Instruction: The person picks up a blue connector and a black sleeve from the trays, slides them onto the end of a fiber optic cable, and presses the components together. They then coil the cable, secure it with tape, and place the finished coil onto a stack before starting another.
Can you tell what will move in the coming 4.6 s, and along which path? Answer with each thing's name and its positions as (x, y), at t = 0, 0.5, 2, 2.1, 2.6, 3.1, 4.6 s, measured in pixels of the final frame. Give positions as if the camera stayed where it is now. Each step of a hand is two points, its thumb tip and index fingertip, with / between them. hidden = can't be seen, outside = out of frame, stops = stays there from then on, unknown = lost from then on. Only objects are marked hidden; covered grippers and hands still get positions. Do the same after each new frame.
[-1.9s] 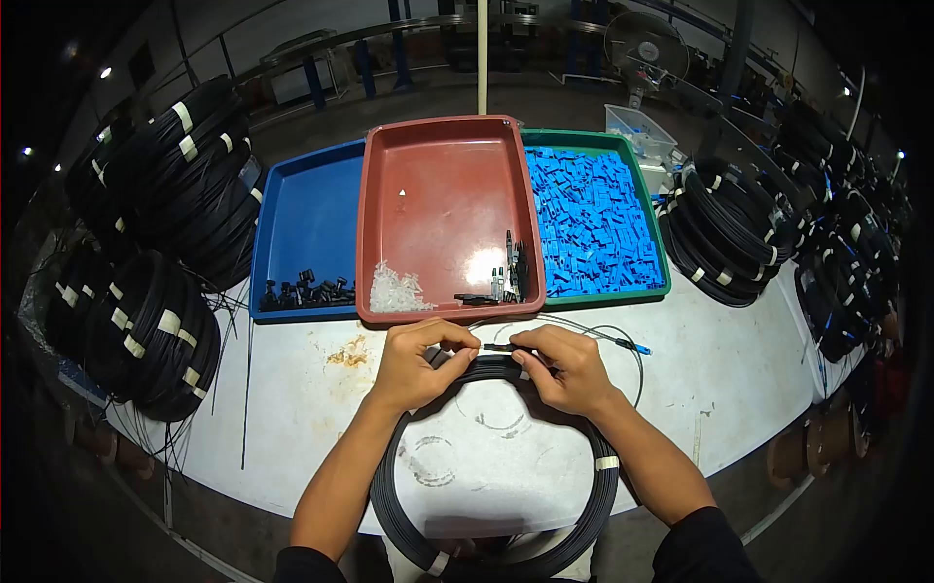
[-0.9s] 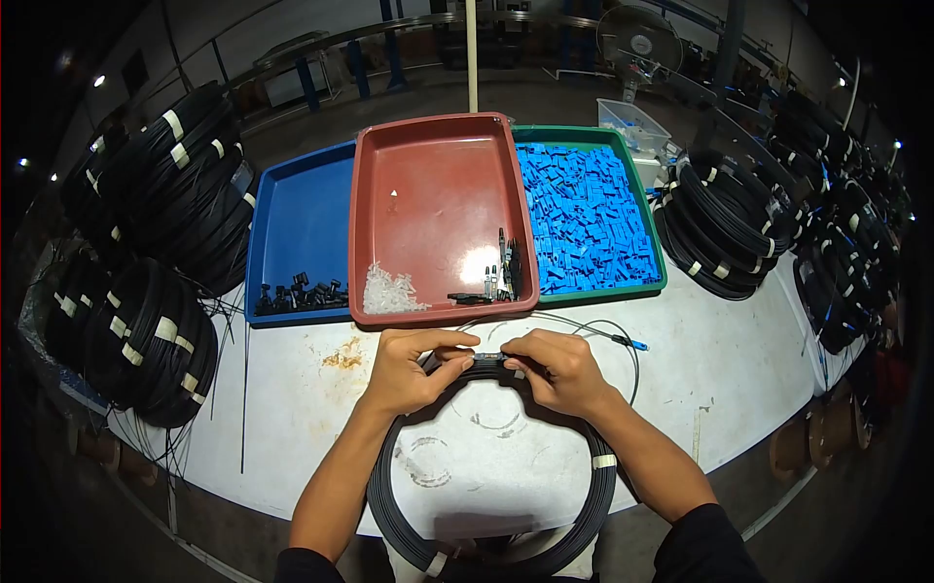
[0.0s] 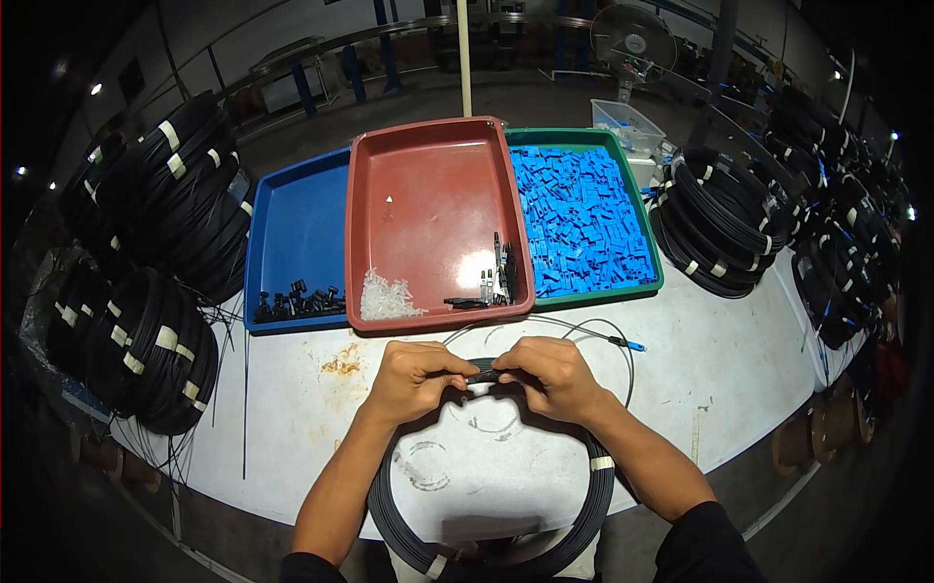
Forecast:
blue connector housing: hidden hidden hidden hidden (553, 185) (492, 279) (481, 353)
black connector sleeve on cable end: (483, 377) (480, 371) (566, 277) (565, 278) (564, 281) (539, 302) (490, 362)
left hand: (450, 377)/(473, 369) (458, 369)/(469, 361) (533, 187)/(543, 177) (530, 188)/(526, 182) (548, 187)/(549, 181) (484, 277)/(491, 272) (475, 352)/(477, 338)
right hand: (507, 379)/(502, 367) (504, 376)/(503, 363) (576, 289)/(583, 279) (575, 290)/(581, 279) (575, 291)/(580, 282) (552, 310)/(554, 300) (501, 374)/(491, 350)

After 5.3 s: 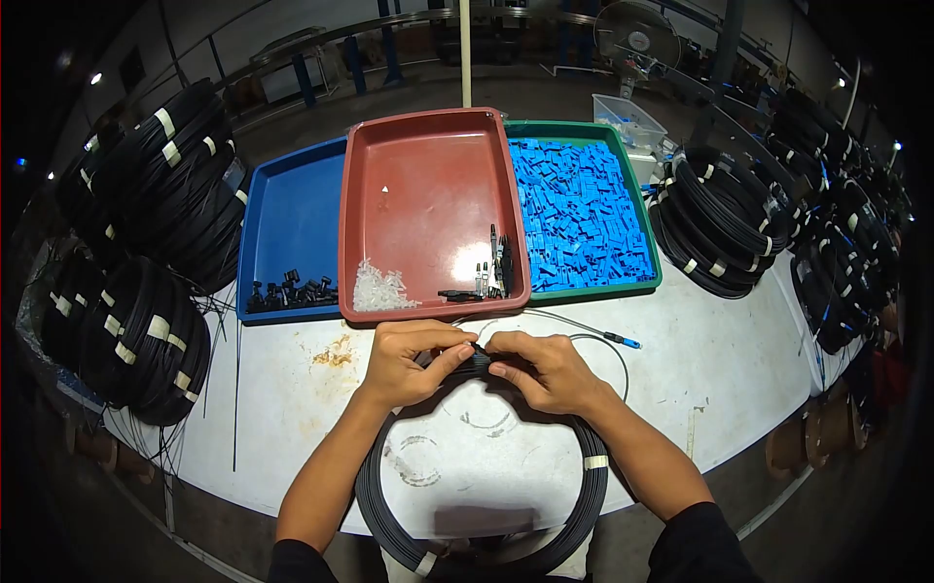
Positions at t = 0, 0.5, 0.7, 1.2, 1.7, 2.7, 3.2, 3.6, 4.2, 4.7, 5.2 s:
blue connector housing: (474, 347) (454, 331) (452, 331) (461, 339) (468, 349) (473, 369) (472, 365) (489, 351) hidden hidden hidden
black connector sleeve on cable end: (483, 356) (494, 331) (493, 331) (494, 338) (491, 347) (492, 366) (492, 360) (497, 352) hidden hidden hidden
left hand: (465, 349)/(469, 335) (457, 337)/(456, 313) (452, 337)/(442, 290) (462, 345)/(454, 298) (473, 357)/(468, 338) (480, 377)/(475, 365) (479, 368)/(478, 353) (484, 365)/(484, 348) (485, 369)/(485, 355) (486, 373)/(487, 364) (485, 377)/(486, 364)
right hand: (493, 370)/(486, 348) (514, 336)/(515, 327) (516, 334)/(518, 325) (508, 342)/(512, 333) (501, 355)/(504, 340) (502, 369)/(503, 361) (504, 367)/(506, 358) (502, 359)/(503, 350) (508, 371)/(508, 360) (513, 365)/(507, 364) (507, 377)/(507, 374)

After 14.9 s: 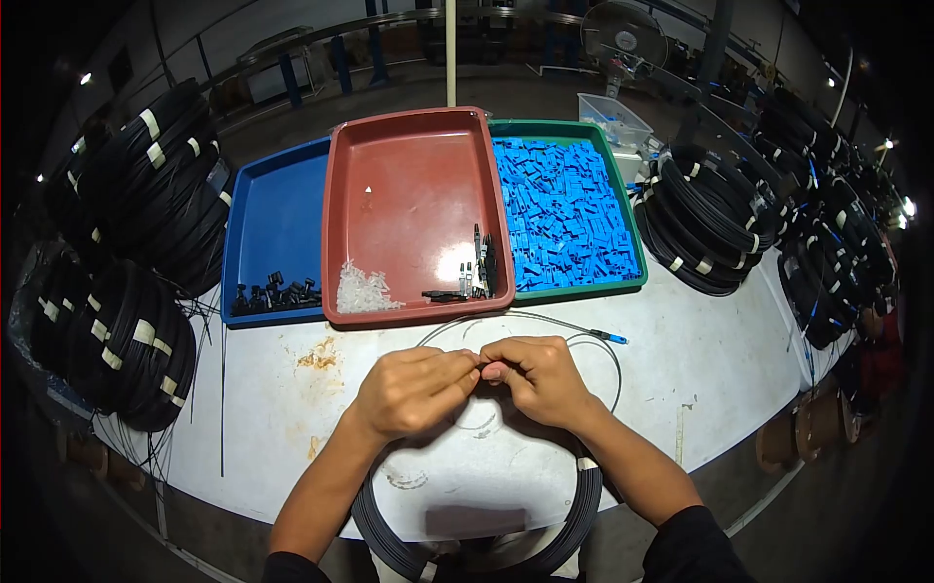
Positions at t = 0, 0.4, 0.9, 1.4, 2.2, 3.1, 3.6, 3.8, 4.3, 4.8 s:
coiled black fiber optic cable: (476, 477) (476, 477) (476, 477) (476, 477) (479, 482) (475, 574) (300, 530) (291, 485) (362, 453) (432, 469)
blue connector housing: hidden (445, 358) (446, 354) (391, 337) (364, 389) (357, 436) (372, 411) (370, 399) (375, 393) (524, 480)
black connector sleeve on cable end: hidden (473, 353) (471, 348) (416, 335) (385, 381) (368, 423) (373, 397) (370, 381) (383, 374) (518, 458)
left hand: (471, 380)/(478, 369) (467, 368)/(448, 298) (463, 363)/(446, 297) (406, 346)/(400, 305) (603, 472)/(583, 406) (605, 509)/(617, 419) (195, 564)/(232, 376) (185, 468)/(214, 326) (283, 429)/(252, 298) (360, 414)/(352, 355)
right hand: (486, 370)/(481, 358) (502, 350)/(499, 344) (506, 346)/(502, 341) (520, 330)/(517, 307) (529, 303)/(520, 309) (520, 307)/(511, 311) (471, 357)/(462, 324) (448, 380)/(435, 325) (490, 416)/(519, 369) (575, 385)/(574, 373)

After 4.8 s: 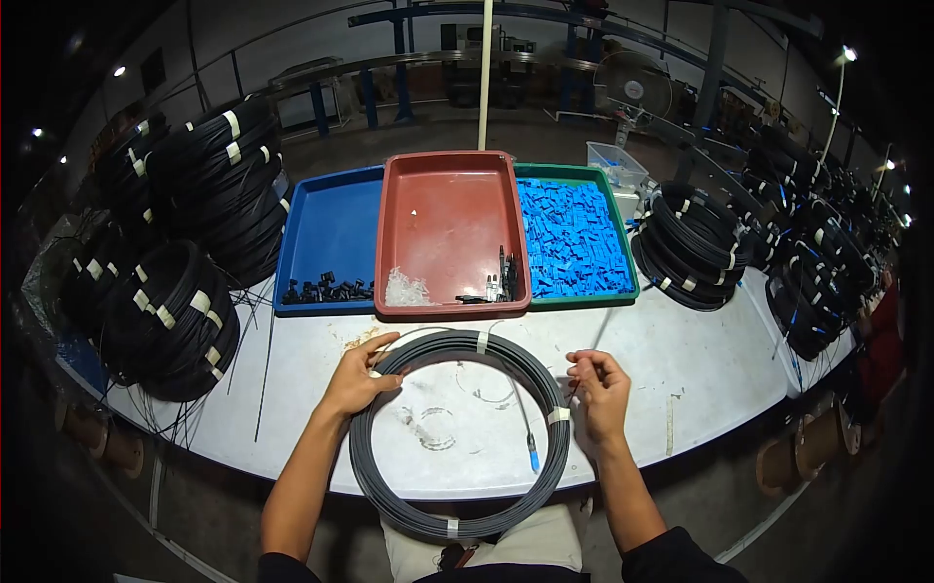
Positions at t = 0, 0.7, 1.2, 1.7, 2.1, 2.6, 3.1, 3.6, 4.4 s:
coiled black fiber optic cable: (460, 433) (460, 435) (462, 434) (461, 434) (462, 431) (464, 424) (461, 430) (458, 430) (480, 422)
left hand: (401, 385)/(398, 337) (400, 364)/(394, 324) (431, 334)/(431, 289) (435, 357)/(434, 333) (432, 359)/(430, 329) (432, 348)/(430, 318) (430, 363)/(427, 333) (390, 404)/(385, 355) (398, 432)/(382, 383)
right hand: (578, 360)/(577, 353) (541, 296)/(544, 294) (501, 325)/(502, 328) (511, 324)/(511, 326) (506, 330)/(505, 329) (510, 323)/(504, 321) (526, 351)/(517, 344) (535, 428)/(560, 385) (555, 423)/(571, 373)

